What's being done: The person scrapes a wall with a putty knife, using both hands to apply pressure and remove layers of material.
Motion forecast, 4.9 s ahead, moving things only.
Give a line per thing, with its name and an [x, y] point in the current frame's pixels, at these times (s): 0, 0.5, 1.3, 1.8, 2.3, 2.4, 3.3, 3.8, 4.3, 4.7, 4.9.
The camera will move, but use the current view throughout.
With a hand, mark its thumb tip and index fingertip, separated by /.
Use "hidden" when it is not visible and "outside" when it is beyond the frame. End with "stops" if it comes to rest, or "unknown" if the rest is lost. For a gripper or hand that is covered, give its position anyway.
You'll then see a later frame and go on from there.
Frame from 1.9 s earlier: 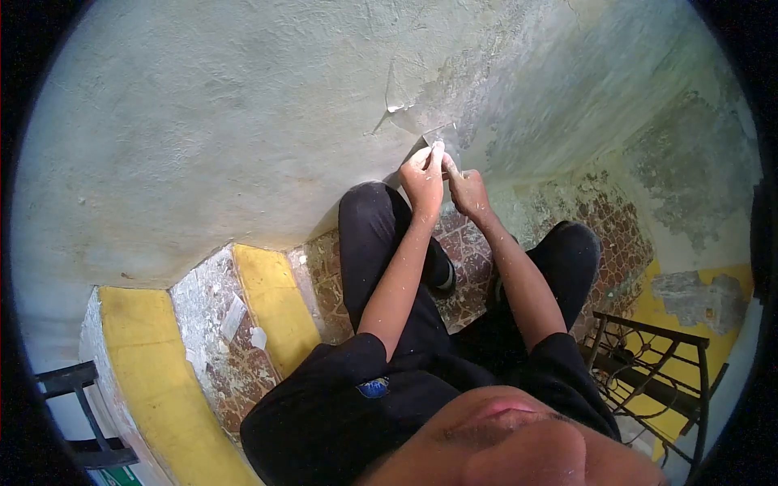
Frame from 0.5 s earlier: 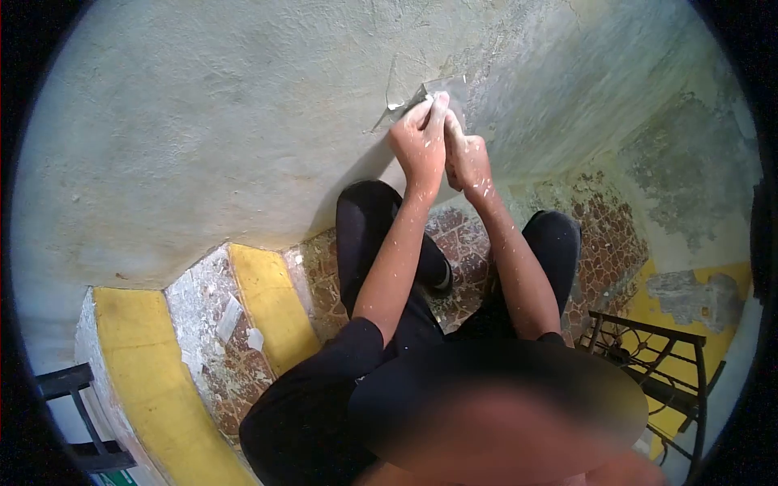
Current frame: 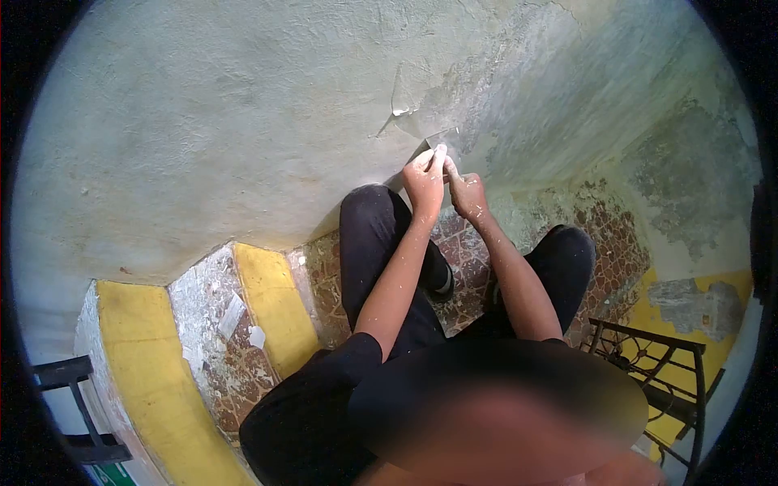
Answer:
metal putty knife: [449, 151] [439, 139] [413, 135] [415, 131] [491, 103] [465, 108] [427, 130] [428, 126] [479, 80] [440, 124] [433, 135]
left hand: [441, 146]/[446, 156] [429, 137]/[434, 143] [406, 128]/[400, 130] [406, 125]/[401, 125] [489, 85]/[481, 89] [459, 98]/[452, 107] [420, 119]/[422, 129] [421, 112]/[418, 127] [476, 61]/[464, 79] [427, 115]/[428, 125] [420, 131]/[422, 133]
right hand: [443, 160]/[455, 193] [432, 153]/[439, 177] [408, 146]/[390, 188] [408, 142]/[391, 182] [478, 108]/[449, 125] [467, 116]/[447, 161] [419, 140]/[419, 178] [417, 138]/[415, 182] [447, 102]/[441, 130] [434, 134]/[435, 170] [426, 144]/[430, 179]

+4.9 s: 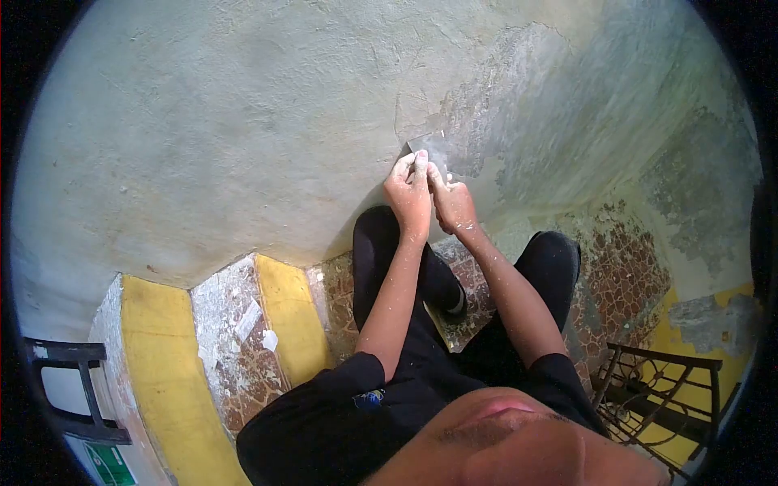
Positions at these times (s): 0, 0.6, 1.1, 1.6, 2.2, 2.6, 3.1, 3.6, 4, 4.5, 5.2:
metal putty knife: [435, 158] [487, 93] [430, 158] [417, 163] [416, 159] [417, 157] [416, 146] [441, 92] [454, 126] [429, 155] [427, 148]
left hand: [421, 154]/[424, 157] [477, 82]/[473, 90] [419, 150]/[422, 158] [408, 154]/[409, 158] [407, 150]/[403, 154] [405, 145]/[403, 152] [403, 132]/[400, 142] [426, 75]/[416, 98] [441, 107]/[440, 125] [415, 141]/[417, 161] [415, 132]/[415, 149]
right hand: [428, 166]/[434, 200] [481, 104]/[452, 128] [425, 167]/[424, 199] [410, 171]/[399, 207] [412, 168]/[397, 204] [401, 172]/[396, 202] [387, 182]/[385, 187] [413, 131]/[401, 141] [419, 153]/[416, 165] [417, 182]/[423, 194] [405, 172]/[408, 191]

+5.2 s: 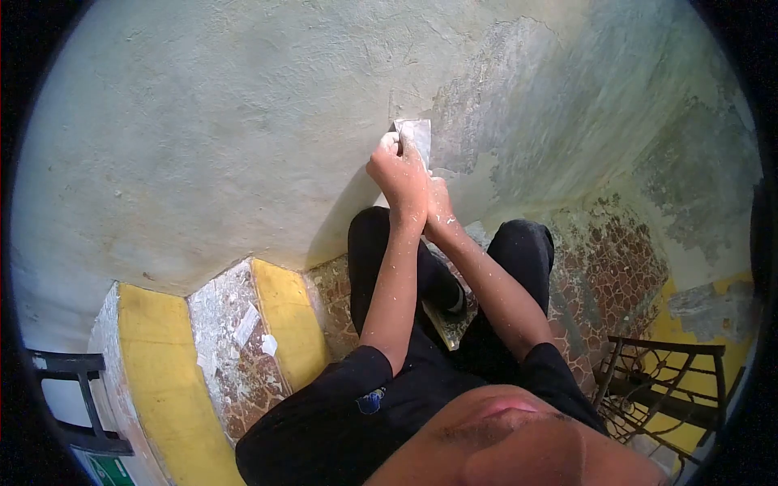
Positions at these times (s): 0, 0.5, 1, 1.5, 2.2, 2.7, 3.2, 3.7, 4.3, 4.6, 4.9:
metal putty knife: [421, 145] [473, 69] [438, 140] [428, 135] [434, 150] [425, 153] [426, 149] [468, 99] [429, 148] [428, 143] [468, 91]
left hand: [409, 128]/[409, 145] [461, 47]/[453, 66] [425, 124]/[426, 138] [413, 121]/[416, 134] [424, 136]/[425, 149] [411, 140]/[415, 153] [409, 136]/[417, 153] [457, 78]/[453, 98] [417, 130]/[421, 152] [415, 124]/[419, 146] [458, 72]/[451, 90]
right hand: [400, 169]/[403, 189] [411, 122]/[417, 139] [416, 170]/[421, 183] [412, 156]/[418, 179] [421, 174]/[422, 194] [411, 175]/[417, 194] [415, 171]/[420, 192] [431, 125]/[428, 136] [416, 169]/[414, 190] [414, 165]/[414, 188] [438, 128]/[427, 134]

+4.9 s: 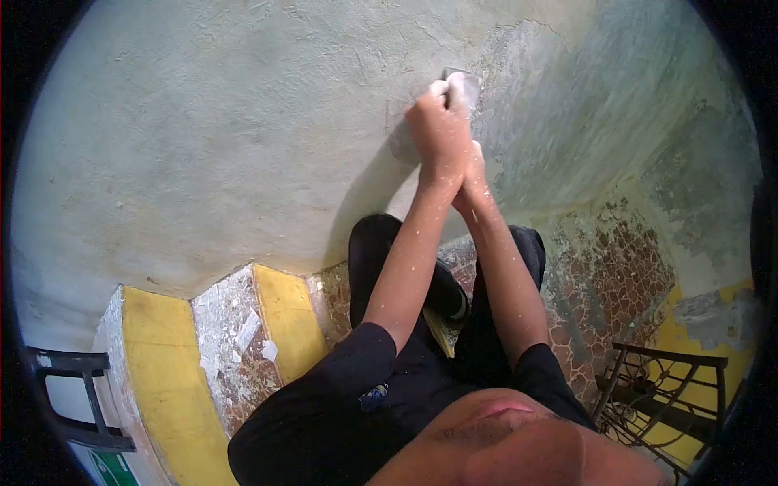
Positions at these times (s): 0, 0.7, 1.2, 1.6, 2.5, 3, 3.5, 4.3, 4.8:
metal putty knife: [468, 100] [427, 160] [429, 158] [427, 156] [460, 97] [436, 155] [432, 151] [467, 120] [438, 147]
left hand: [456, 80]/[450, 99] [416, 147]/[419, 163] [415, 140]/[419, 164] [413, 135]/[415, 162] [444, 79]/[438, 104] [426, 135]/[428, 160] [417, 126]/[417, 159] [452, 93]/[448, 120] [423, 126]/[423, 160]
right hand: [437, 139]/[427, 144] [412, 180]/[412, 204] [413, 179]/[418, 204] [410, 174]/[410, 202] [427, 136]/[417, 150] [418, 173]/[417, 199] [411, 171]/[408, 195] [428, 155]/[433, 157] [426, 165]/[420, 194]

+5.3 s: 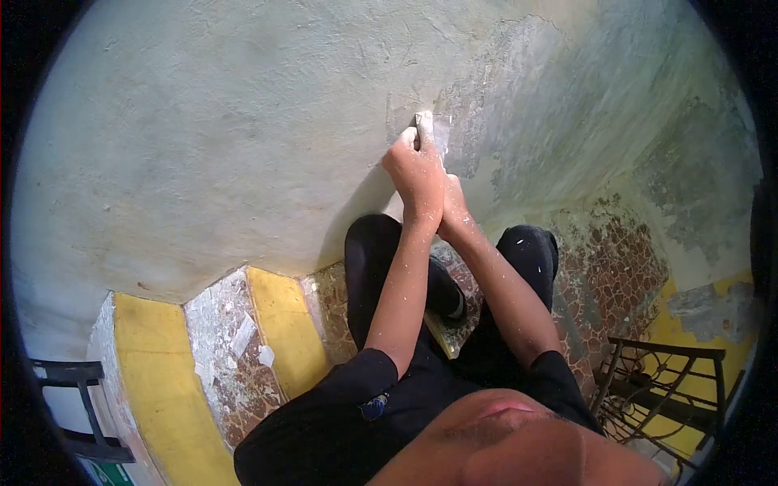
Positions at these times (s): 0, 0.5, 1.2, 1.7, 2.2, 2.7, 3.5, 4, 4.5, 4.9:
metal putty knife: [440, 141] [476, 119] [448, 134] [448, 134] [447, 133] [449, 119] [432, 145] [475, 104] [447, 136] [450, 126]
left hand: [425, 113]/[424, 149] [461, 92]/[459, 123] [430, 111]/[441, 137] [430, 106]/[445, 137] [431, 104]/[436, 140] [432, 92]/[437, 127] [418, 117]/[421, 154] [463, 76]/[459, 108] [434, 108]/[443, 139] [436, 95]/[440, 132]
right hand: [414, 160]/[414, 186] [444, 146]/[437, 156] [439, 155]/[441, 180] [435, 151]/[438, 185] [431, 149]/[430, 186] [430, 143]/[424, 177] [417, 163]/[414, 193] [447, 130]/[440, 147] [438, 155]/[432, 184] [430, 146]/[432, 169]

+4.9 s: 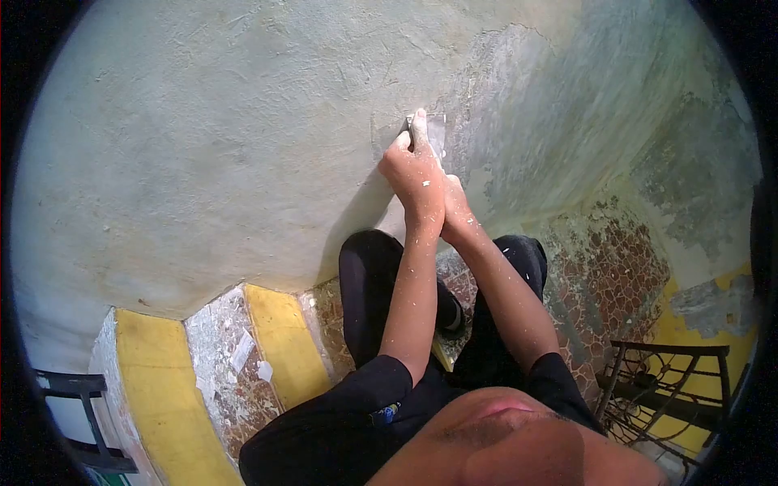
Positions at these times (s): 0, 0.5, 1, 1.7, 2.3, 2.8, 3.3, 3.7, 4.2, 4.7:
metal putty knife: [435, 142] [438, 139] [443, 142] [430, 150] [426, 148] [407, 156] [408, 152] [404, 148] [432, 80] [424, 143]
left hand: [418, 113]/[425, 149] [419, 107]/[428, 140] [430, 109]/[435, 144] [409, 110]/[420, 149] [412, 130]/[417, 149] [385, 141]/[395, 165] [387, 128]/[403, 155] [384, 122]/[393, 158] [408, 55]/[417, 97] [403, 126]/[410, 146]
right hand: [417, 164]/[420, 186] [406, 160]/[419, 168] [425, 158]/[418, 184] [401, 175]/[401, 183] [391, 176]/[395, 185] [386, 183]/[395, 203] [394, 170]/[396, 200] [378, 180]/[379, 193] [391, 131]/[394, 139] [409, 162]/[398, 177]

